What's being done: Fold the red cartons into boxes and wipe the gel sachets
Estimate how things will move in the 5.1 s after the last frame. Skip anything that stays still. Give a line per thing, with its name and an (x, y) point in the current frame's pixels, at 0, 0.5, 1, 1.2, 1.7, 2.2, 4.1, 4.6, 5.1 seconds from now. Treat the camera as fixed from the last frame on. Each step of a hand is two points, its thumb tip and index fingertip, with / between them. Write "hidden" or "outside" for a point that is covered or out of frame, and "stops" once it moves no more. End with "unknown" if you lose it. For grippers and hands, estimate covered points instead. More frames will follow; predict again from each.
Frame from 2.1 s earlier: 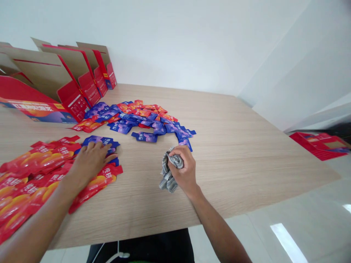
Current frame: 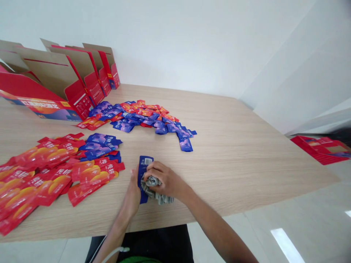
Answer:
grey striped cloth: (157, 190) (157, 193) (157, 188) (159, 184) (165, 187) (166, 194) (153, 194) (155, 187) (162, 178)
blue gel sachet: (145, 176) (144, 180) (146, 175) (147, 173) (150, 184) (154, 175) (144, 173) (144, 174) (155, 184)
left hand: (135, 166)/(149, 166) (134, 165)/(143, 161) unknown
right hand: (146, 185)/(144, 183) (146, 192)/(144, 189) (146, 182)/(144, 180) (149, 176)/(147, 173) (154, 168)/(150, 166) (150, 169)/(151, 168) (149, 181)/(143, 182) (154, 177)/(148, 175) (163, 169)/(157, 166)

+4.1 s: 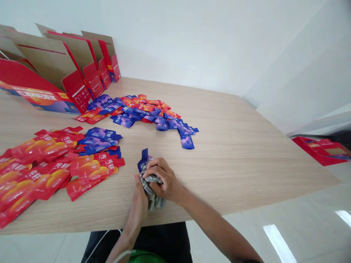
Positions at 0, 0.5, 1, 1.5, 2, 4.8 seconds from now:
grey striped cloth: (154, 191) (156, 184) (163, 175) (154, 190) (183, 157) (167, 192)
blue gel sachet: (144, 169) (145, 171) (156, 181) (142, 172) (161, 180) (124, 161)
red gel sachet: (87, 115) (87, 115) (87, 115) (87, 115) (87, 115) (133, 163)
left hand: (137, 172)/(150, 174) (141, 176)/(151, 169) (158, 185)/(163, 176) (141, 174)/(150, 168) (163, 183)/(157, 162) (127, 154)/(121, 159)
right hand: (150, 178)/(143, 179) (155, 174)/(149, 172) (164, 166)/(159, 163) (150, 178)/(146, 181) (189, 147)/(185, 146) (150, 173)/(153, 169)

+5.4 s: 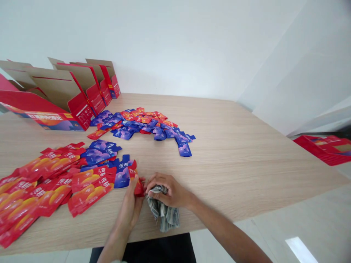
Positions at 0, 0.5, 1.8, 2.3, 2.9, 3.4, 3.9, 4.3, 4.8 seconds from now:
grey striped cloth: (163, 207) (154, 198) (161, 190) (156, 200) (168, 178) (169, 180) (158, 198) (164, 186) (158, 196)
red gel sachet: (138, 185) (144, 178) (152, 197) (144, 186) (146, 189) (145, 188) (143, 177) (156, 190) (147, 185)
left hand: (138, 176)/(141, 177) (146, 181)/(150, 184) (150, 188)/(153, 188) (141, 189)/(140, 187) (141, 187)/(152, 187) (144, 186)/(147, 175) (140, 179)/(145, 173) (159, 192)/(158, 185) (150, 188)/(148, 179)
right hand: (148, 193)/(147, 194) (152, 197)/(145, 185) (159, 181)/(151, 176) (151, 197)/(142, 195) (169, 170)/(163, 165) (170, 173)/(165, 170) (152, 196)/(144, 195) (163, 177)/(155, 172) (157, 187)/(148, 185)

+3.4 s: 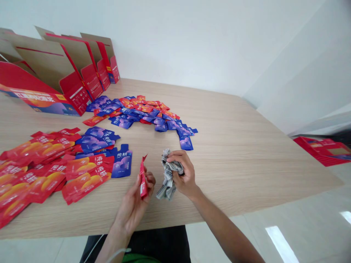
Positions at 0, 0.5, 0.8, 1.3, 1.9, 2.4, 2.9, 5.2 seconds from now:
grey striped cloth: (170, 174) (157, 191) (164, 179) (158, 189) (155, 195) (181, 162) (181, 163) (163, 177)
red gel sachet: (144, 180) (142, 168) (156, 184) (147, 177) (142, 173) (160, 173) (117, 155) (97, 156)
red gel sachet: (95, 121) (95, 121) (95, 121) (95, 121) (95, 121) (95, 121) (95, 121) (156, 181)
left hand: (142, 177)/(146, 166) (139, 170)/(144, 164) (158, 184)/(156, 177) (149, 180)/(146, 170) (134, 172)/(142, 166) (165, 181)/(168, 169) (121, 160)/(126, 154) (150, 173)/(154, 177)
right hand: (172, 167)/(166, 162) (151, 188)/(143, 187) (163, 169)/(156, 164) (156, 179)/(147, 178) (151, 188)/(142, 187) (186, 153)/(181, 147) (183, 154)/(178, 149) (161, 172)/(153, 168)

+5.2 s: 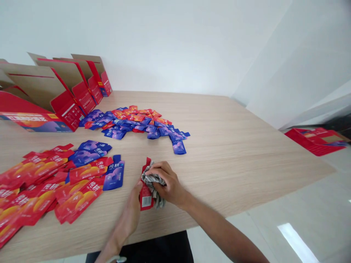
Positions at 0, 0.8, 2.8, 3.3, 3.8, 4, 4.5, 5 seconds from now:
grey striped cloth: (155, 185) (160, 181) (157, 184) (151, 202) (159, 184) (163, 181) (160, 184) (151, 194)
red gel sachet: (146, 189) hidden (148, 199) (127, 180) (146, 193) (140, 190) (131, 181) (138, 181)
right hand: (153, 179)/(145, 176) (158, 172)/(150, 168) (154, 176)/(146, 174) (142, 203)/(135, 203) (159, 173)/(150, 170) (162, 169)/(156, 165) (160, 178)/(153, 176) (143, 192)/(139, 189)

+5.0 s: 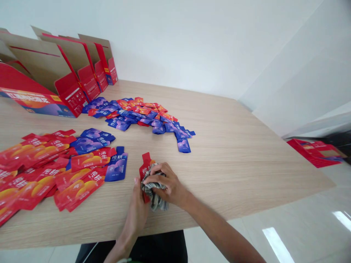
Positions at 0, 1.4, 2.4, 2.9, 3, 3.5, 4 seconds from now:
grey striped cloth: (155, 190) (157, 186) (160, 185) (153, 199) (152, 197) (176, 170) (174, 170)
red gel sachet: (146, 176) (149, 182) (152, 191) (133, 174) (136, 173) (157, 175) (121, 164)
left hand: (138, 175)/(151, 173) (142, 177)/(153, 177) (147, 184)/(154, 184) (126, 169)/(141, 166) (130, 170)/(143, 167) (158, 179)/(160, 166) (124, 167)/(127, 159)
right hand: (147, 187)/(142, 183) (154, 178)/(148, 175) (154, 176)/(149, 172) (142, 202)/(137, 199) (142, 200)/(137, 195) (178, 157)/(173, 153) (176, 158)/(171, 154)

